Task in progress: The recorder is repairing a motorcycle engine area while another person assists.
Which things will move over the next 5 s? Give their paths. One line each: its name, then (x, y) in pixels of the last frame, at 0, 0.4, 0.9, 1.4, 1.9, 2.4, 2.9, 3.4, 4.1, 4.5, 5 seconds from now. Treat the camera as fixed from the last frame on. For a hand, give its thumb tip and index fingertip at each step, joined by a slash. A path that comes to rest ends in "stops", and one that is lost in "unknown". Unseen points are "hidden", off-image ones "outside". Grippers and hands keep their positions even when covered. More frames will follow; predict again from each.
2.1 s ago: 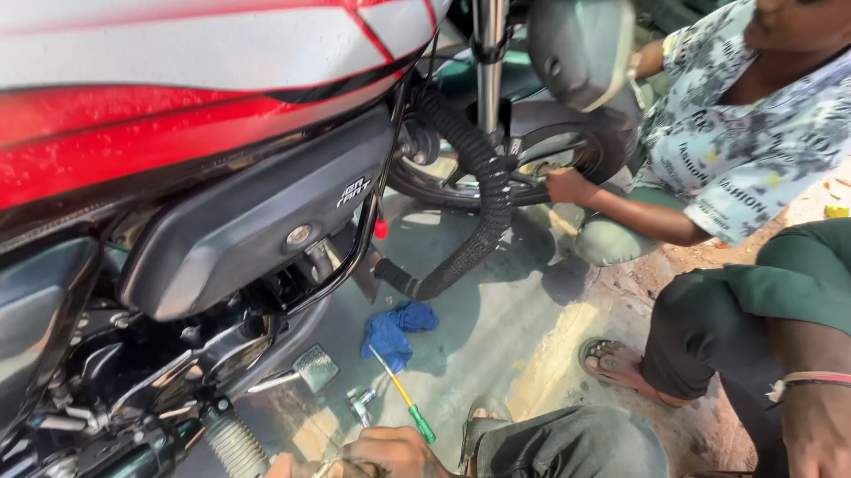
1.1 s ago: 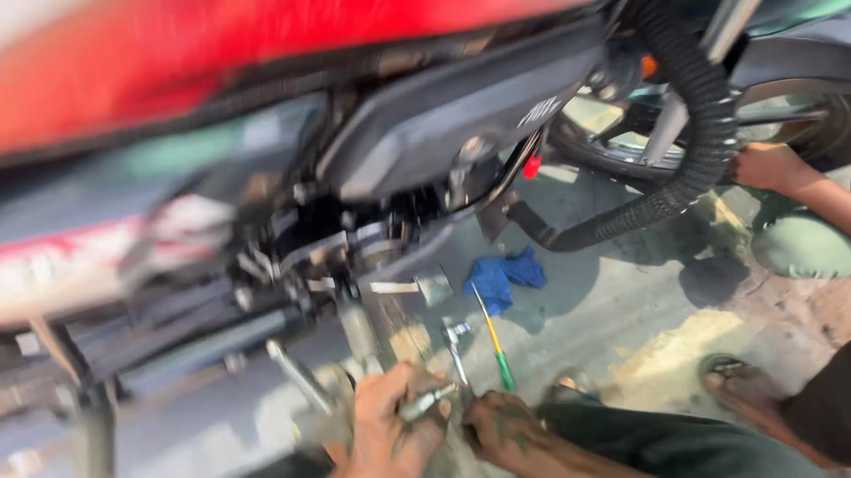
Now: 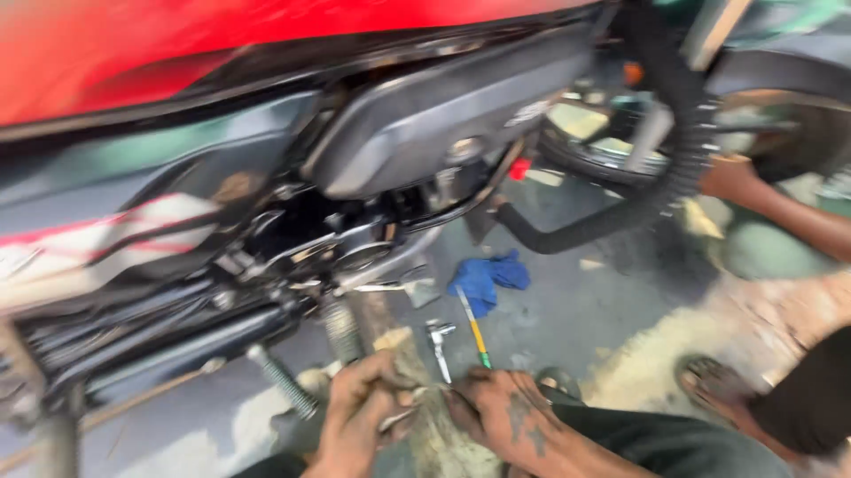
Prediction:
spark plug: (398, 417) (402, 402) (407, 383) (406, 366) (395, 373) (401, 375) (409, 377) (409, 372) (418, 360) (402, 373) (403, 388)
small strip of sandpaper: hidden hidden (470, 343) (440, 364) (428, 369) (430, 373) (437, 366) (443, 360) (447, 347) (450, 351) (445, 373)
left hand: (398, 384)/(401, 388) (404, 387)/(407, 393) (436, 378)/(431, 363) (414, 355)/(401, 371) (391, 358)/(378, 376) (406, 367)/(392, 384) (391, 359)/(390, 369) (405, 362)/(400, 380) (434, 354)/(428, 348) (394, 352)/(399, 354) (396, 370)/(408, 379)
right hand: (447, 398)/(458, 394) (451, 399)/(455, 393) (477, 357)/(473, 348) (448, 373)/(452, 372) (431, 385)/(433, 372) (438, 390)/(441, 378) (451, 389)/(450, 380) (458, 375)/(464, 379) (459, 362)/(456, 351) (461, 369)/(460, 363) (452, 384)/(450, 364)

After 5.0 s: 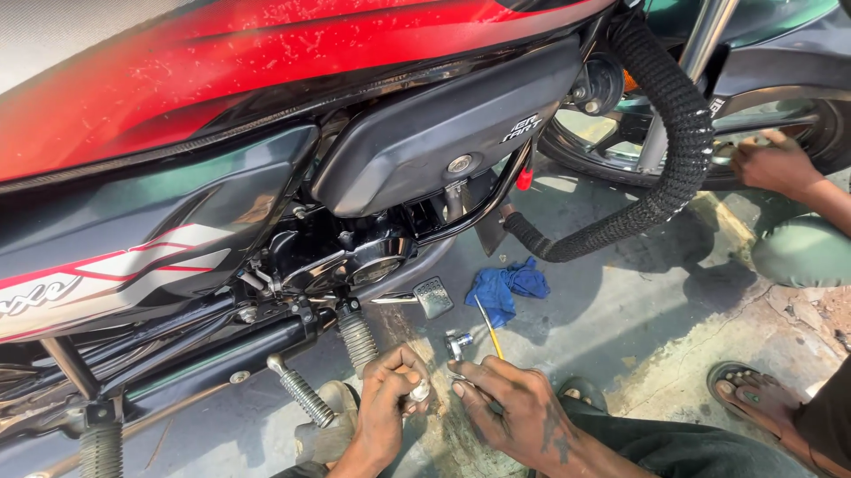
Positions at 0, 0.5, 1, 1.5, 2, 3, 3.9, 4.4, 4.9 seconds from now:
spark plug: (418, 393) (453, 364) (448, 365) (449, 372) (442, 372) (454, 380) (458, 395) (460, 427) (451, 421)
small strip of sandpaper: (455, 378) (468, 359) (467, 359) (466, 370) (462, 361) (466, 377) (478, 401) (480, 433) (484, 431)
left hand: (410, 377)/(422, 385) (457, 374)/(459, 351) (457, 373)/(462, 354) (448, 391)/(447, 362) (445, 394)/(445, 376) (431, 403)/(448, 382) (459, 407)/(450, 392) (456, 439)/(451, 417) (445, 421)/(449, 408)
right hand: (462, 389)/(459, 369) (483, 366)/(476, 349) (485, 366)/(478, 349) (477, 376)/(471, 367) (472, 371)/(467, 356) (473, 385)/(466, 400) (487, 405)/(478, 403) (513, 447)/(495, 432) (493, 444)/(492, 411)

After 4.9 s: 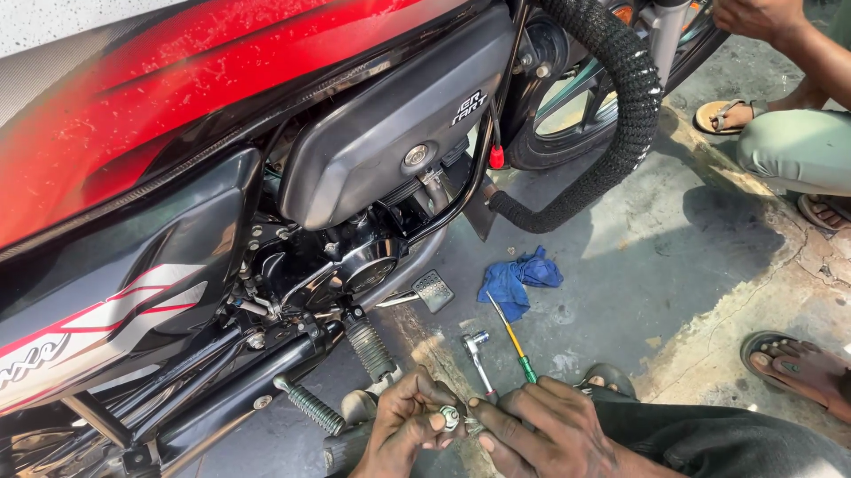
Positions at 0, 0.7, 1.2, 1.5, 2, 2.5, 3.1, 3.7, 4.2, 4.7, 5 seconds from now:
spark plug: (447, 418) (450, 402) (419, 391) (413, 387) (421, 392) (421, 386) (414, 387) (415, 395) stops
small strip of sandpaper: (473, 425) (476, 383) (466, 382) (464, 383) (463, 381) (465, 379) (459, 387) stops
left hand: (441, 419)/(445, 406) (450, 404)/(450, 403) (456, 396)/(455, 377) (447, 386)/(447, 379) (456, 391)/(457, 382) (456, 385)/(456, 381) (445, 387)/(448, 379) (450, 392)/(451, 392) (451, 398)/(453, 397) (455, 398)/(454, 392) (455, 395)/(455, 388)
right hand: (484, 437)/(480, 404) (488, 392)/(477, 375) (481, 393)/(459, 378) (479, 402)/(459, 371) (479, 397)/(466, 376) (480, 400)/(469, 385) (475, 405)/(465, 404) (475, 410)/(472, 405) (470, 414)/(467, 405) (473, 409)/(463, 399) (478, 405)/(472, 392)

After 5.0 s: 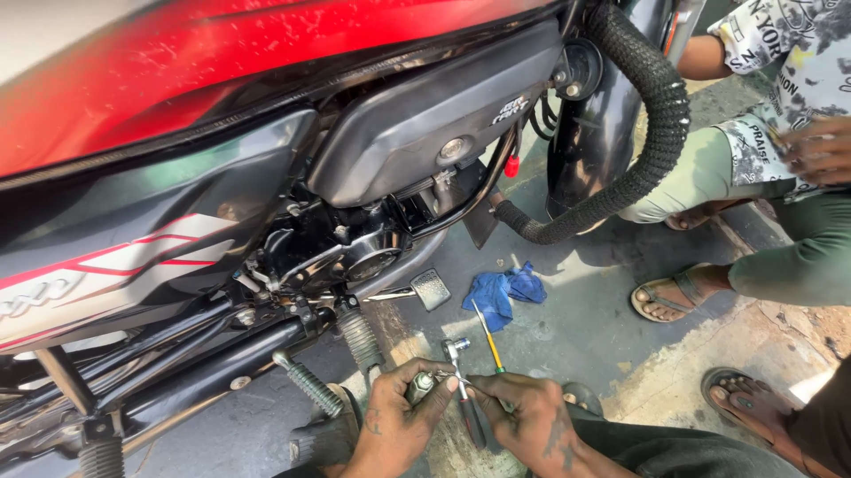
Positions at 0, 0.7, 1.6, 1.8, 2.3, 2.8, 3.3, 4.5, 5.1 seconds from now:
spark plug: (420, 385) (442, 379) (416, 379) (433, 382) (437, 377) (439, 376) (440, 379) (427, 387) (446, 398)
small strip of sandpaper: (460, 378) (461, 372) (469, 365) (471, 363) (471, 363) (474, 361) (456, 374) hidden (474, 383)
left hand: (457, 386)/(455, 379) (460, 388)/(450, 374) (423, 364)/(411, 385) (436, 374)/(424, 386) (431, 361)/(420, 388) (431, 360)/(420, 384) (436, 362)/(421, 386) (441, 387)/(435, 378) (455, 416)/(439, 400)
right hand: (477, 398)/(472, 384) (474, 382)/(462, 370) (461, 410)/(461, 405) (477, 375)/(473, 368) (480, 386)/(476, 379) (480, 377)/(476, 369) (472, 378)/(468, 369) (470, 392)/(468, 386) (482, 394)/(481, 380)

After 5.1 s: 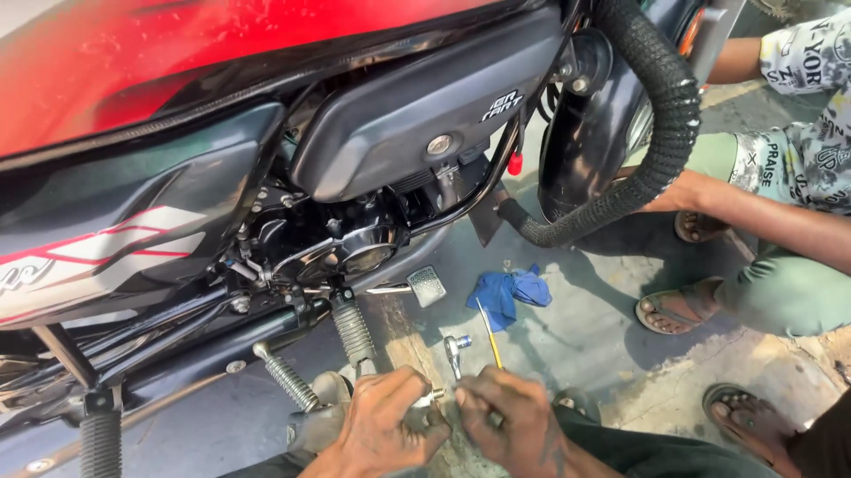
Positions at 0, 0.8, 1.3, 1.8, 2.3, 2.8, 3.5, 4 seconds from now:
spark plug: (425, 400) (410, 382) (408, 394) (404, 389) (398, 384) (415, 384) (392, 370) (407, 372)
small strip of sandpaper: (455, 386) (454, 389) (440, 387) (427, 385) (435, 394) (453, 375) (431, 402) (433, 374)
left hand: (434, 418)/(418, 401) (431, 387)/(424, 367) (426, 398)/(415, 383) (409, 394)/(406, 384) (409, 389)/(404, 385) (422, 386)/(415, 382) (395, 366)/(392, 370) (416, 376)/(413, 369)
right hand: (462, 399)/(462, 385) (460, 405)/(457, 383) (453, 413)/(451, 396) (439, 400)/(436, 381) (447, 411)/(449, 398) (456, 383)/(453, 370) (439, 414)/(438, 411) (442, 391)/(442, 389)

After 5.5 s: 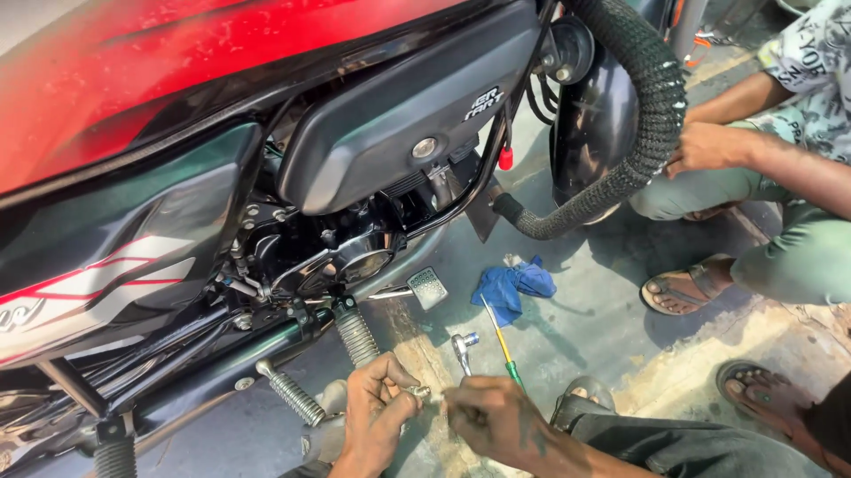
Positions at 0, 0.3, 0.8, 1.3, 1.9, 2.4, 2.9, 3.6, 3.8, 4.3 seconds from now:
spark plug: (412, 393) (414, 396) (409, 393) (415, 398) (423, 412) (425, 428) (429, 414) (438, 390) (436, 402) (445, 410)
small strip of sandpaper: (440, 394) (435, 392) (450, 374) (444, 379) (444, 413) (461, 394) (456, 386) (469, 373) (462, 400) (464, 412)
left hand: (413, 395)/(410, 393) (412, 385)/(405, 392) (411, 385)/(400, 389) (412, 379)/(415, 386) (416, 390)/(412, 405) (423, 408)/(422, 419) (430, 391)/(422, 407) (444, 397)/(452, 385) (428, 414)/(452, 403) (438, 417)/(458, 409)
right hand: (454, 413)/(443, 403) (454, 403)/(454, 397) (462, 390)/(459, 383) (460, 395)/(461, 395) (457, 415)/(456, 400) (469, 404)/(468, 390) (464, 403)/(464, 397) (472, 387)/(472, 364) (473, 411)/(467, 388) (473, 422)/(472, 406)

